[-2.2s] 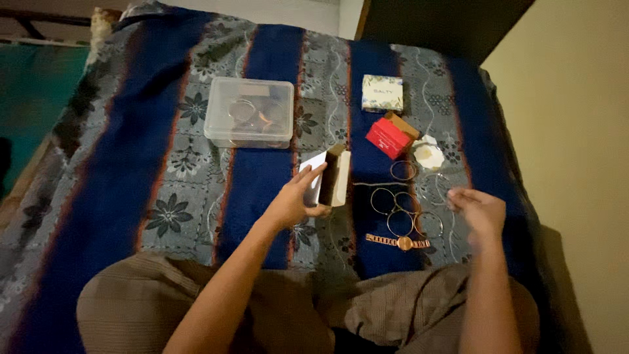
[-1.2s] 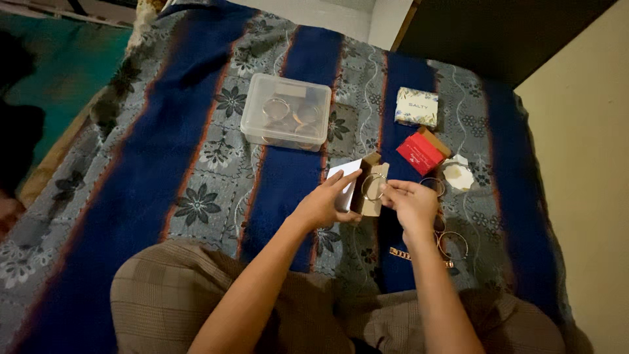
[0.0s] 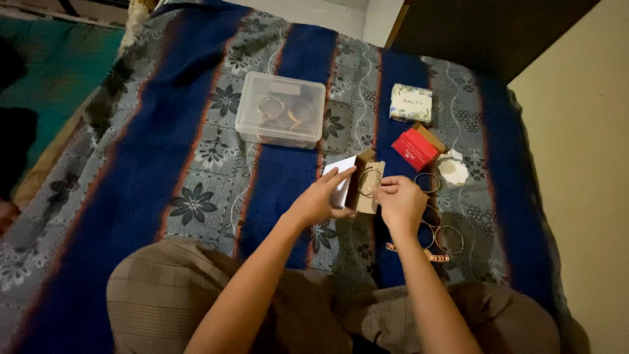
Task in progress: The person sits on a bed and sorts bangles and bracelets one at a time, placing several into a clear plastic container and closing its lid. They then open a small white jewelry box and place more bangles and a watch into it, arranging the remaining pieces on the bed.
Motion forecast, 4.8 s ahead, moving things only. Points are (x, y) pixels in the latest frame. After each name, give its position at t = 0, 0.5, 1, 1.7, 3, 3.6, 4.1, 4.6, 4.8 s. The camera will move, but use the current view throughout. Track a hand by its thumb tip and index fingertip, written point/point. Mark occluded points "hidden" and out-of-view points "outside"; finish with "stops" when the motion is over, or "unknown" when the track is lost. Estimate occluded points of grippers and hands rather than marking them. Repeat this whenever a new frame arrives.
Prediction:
gold bangle: (427, 183) (427, 183) (427, 183) (427, 183) (427, 183) (427, 183) (427, 183) (439, 191) (439, 189)
right hand: (375, 188)/(383, 185) (370, 195)/(386, 181) (376, 199)/(385, 186) (374, 194)/(384, 182) (457, 232)/(455, 227) (449, 212)/(446, 197) (439, 209)/(431, 190) (438, 203)/(439, 198) (445, 194)/(445, 188)

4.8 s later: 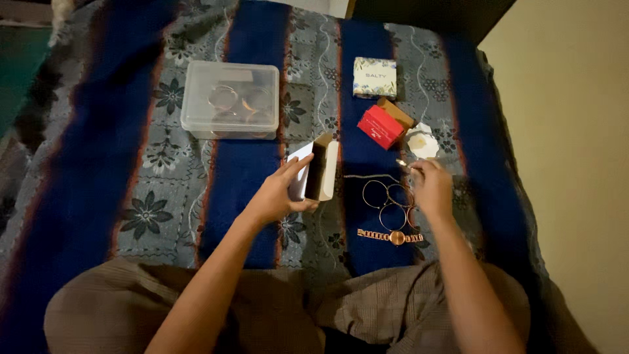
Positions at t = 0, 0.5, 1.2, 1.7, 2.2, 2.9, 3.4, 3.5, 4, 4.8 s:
gold bangle: (407, 166) (360, 157) (314, 168) (323, 171) (320, 179) hidden hidden hidden hidden hidden
right hand: (414, 171)/(413, 165) (376, 160)/(377, 152) (325, 166)/(326, 163) (332, 169)/(338, 163) (328, 173)/(336, 171) (327, 175)/(335, 171) (315, 180)/(324, 182) (318, 178)/(324, 181) (314, 169)/(319, 167) (335, 182)/(338, 171)

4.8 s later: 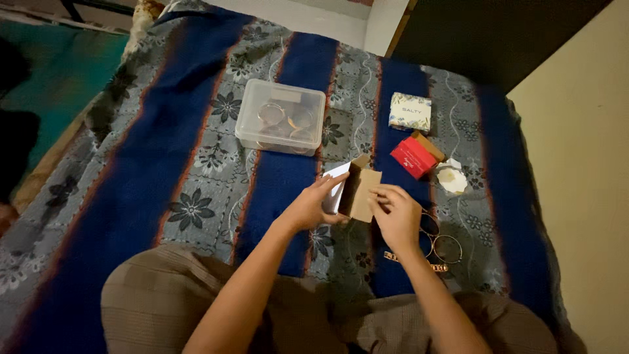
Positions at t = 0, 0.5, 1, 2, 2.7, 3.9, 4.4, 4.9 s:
thin silver chain bracelet: (401, 202) (401, 202) (401, 202) (405, 191) (401, 168) (346, 190) hidden hidden
right hand: (370, 199)/(374, 190) (411, 200)/(412, 195) (413, 203)/(411, 200) (414, 192)/(417, 190) (415, 162)/(414, 160) (359, 185)/(361, 179) (360, 186)/(365, 180) (362, 185)/(370, 180)

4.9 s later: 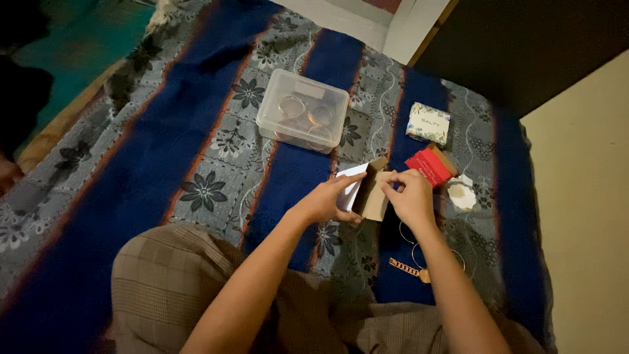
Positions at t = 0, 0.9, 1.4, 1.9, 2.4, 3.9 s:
rose gold wristwatch: (425, 275) (425, 275) (425, 275) (425, 275) (424, 268) (439, 238)
right hand: (382, 185)/(390, 182) (405, 205)/(409, 198) (435, 228)/(439, 220) (429, 262)/(429, 254) (432, 274)/(431, 262) (443, 241)/(439, 236)

